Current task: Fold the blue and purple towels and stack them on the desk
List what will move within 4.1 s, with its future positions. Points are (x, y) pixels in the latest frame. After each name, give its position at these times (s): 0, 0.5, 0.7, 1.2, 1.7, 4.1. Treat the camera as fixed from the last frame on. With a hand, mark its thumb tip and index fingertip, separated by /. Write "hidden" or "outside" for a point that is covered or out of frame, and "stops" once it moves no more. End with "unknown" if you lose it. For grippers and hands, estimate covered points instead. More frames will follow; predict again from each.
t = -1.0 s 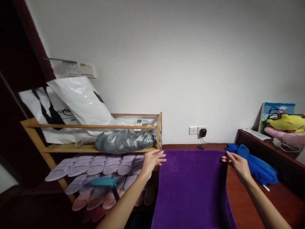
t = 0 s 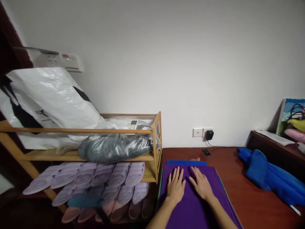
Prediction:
purple towel: (193, 198) (197, 202) (196, 204) (201, 219) (202, 207) outside
blue towel with green trim: (258, 168) (258, 168) (258, 168) (258, 168) (258, 168) outside
folded blue towel: (187, 163) (187, 163) (187, 163) (186, 159) (185, 153) (188, 154)
left hand: (182, 181)/(182, 169) (182, 194)/(182, 180) outside/(187, 205) outside/(186, 212) (184, 225)/(184, 202) outside/(203, 216)
right hand: (193, 178)/(194, 168) (204, 188)/(207, 176) (204, 219)/(204, 199) outside/(205, 211) (207, 220)/(211, 202) outside

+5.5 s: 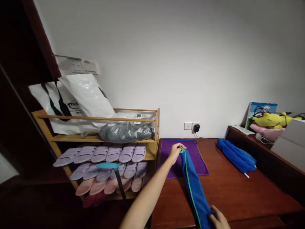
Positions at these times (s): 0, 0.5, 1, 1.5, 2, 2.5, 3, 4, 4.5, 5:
blue towel with green trim: (195, 190) (193, 185) (200, 187) (195, 192) (184, 196) (180, 196) (181, 197) (189, 199) (201, 196) (199, 189)
left hand: (181, 149)/(184, 148) (185, 177)/(190, 176) (205, 197)/(208, 198) (186, 210)/(188, 204) (161, 207)/(169, 202) (156, 195)/(151, 195) (148, 183)/(148, 182) (154, 180)/(156, 177) (162, 171)/(161, 172) (155, 168)/(155, 168)
right hand: (209, 213)/(206, 208) (192, 188)/(194, 185) (211, 181)/(211, 184) (206, 187)/(207, 185) (206, 187)/(207, 187) (206, 188)/(208, 190) (218, 179)/(218, 181) (217, 172)/(218, 175) (239, 170)/(238, 172) (238, 169)/(239, 172)

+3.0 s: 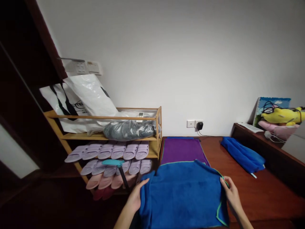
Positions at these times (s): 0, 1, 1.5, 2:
blue towel with green trim: (183, 195) (191, 196) (204, 195) (202, 187)
left hand: (150, 181)/(150, 179) (157, 177)/(158, 175) (164, 169)/(163, 170) (157, 166)/(157, 166)
right hand: (222, 179)/(222, 181) (222, 171)/(223, 174) (245, 170)/(245, 172) (244, 169)/(245, 171)

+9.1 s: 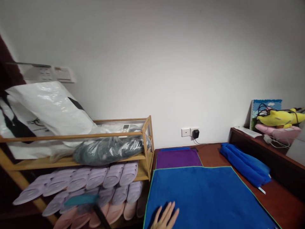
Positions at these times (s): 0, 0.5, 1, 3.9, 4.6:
blue towel with green trim: (203, 198) (205, 202) (207, 206) outside (204, 221)

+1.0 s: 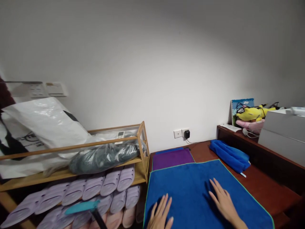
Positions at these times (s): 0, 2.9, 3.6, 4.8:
blue towel with green trim: (198, 194) (218, 195) (187, 193) (188, 227)
left hand: (168, 213)/(170, 196) (167, 142)/(165, 142) (132, 164)/(135, 159) (105, 198)/(106, 201)
right hand: (212, 195)/(211, 182) (273, 194)/(271, 192) (240, 163)/(235, 157) (258, 181)/(258, 173)

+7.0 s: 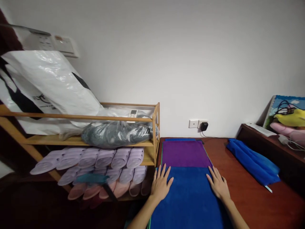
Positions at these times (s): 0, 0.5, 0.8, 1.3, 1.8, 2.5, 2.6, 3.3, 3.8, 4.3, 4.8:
purple towel: (184, 155) (184, 155) (184, 155) (189, 166) (201, 196) outside stops
blue towel with green trim: (190, 198) (189, 198) (191, 204) (193, 215) outside outside outside outside (207, 210) (197, 192) (192, 188)
folded blue towel: (181, 140) (181, 140) (181, 140) (184, 145) (187, 151) stops

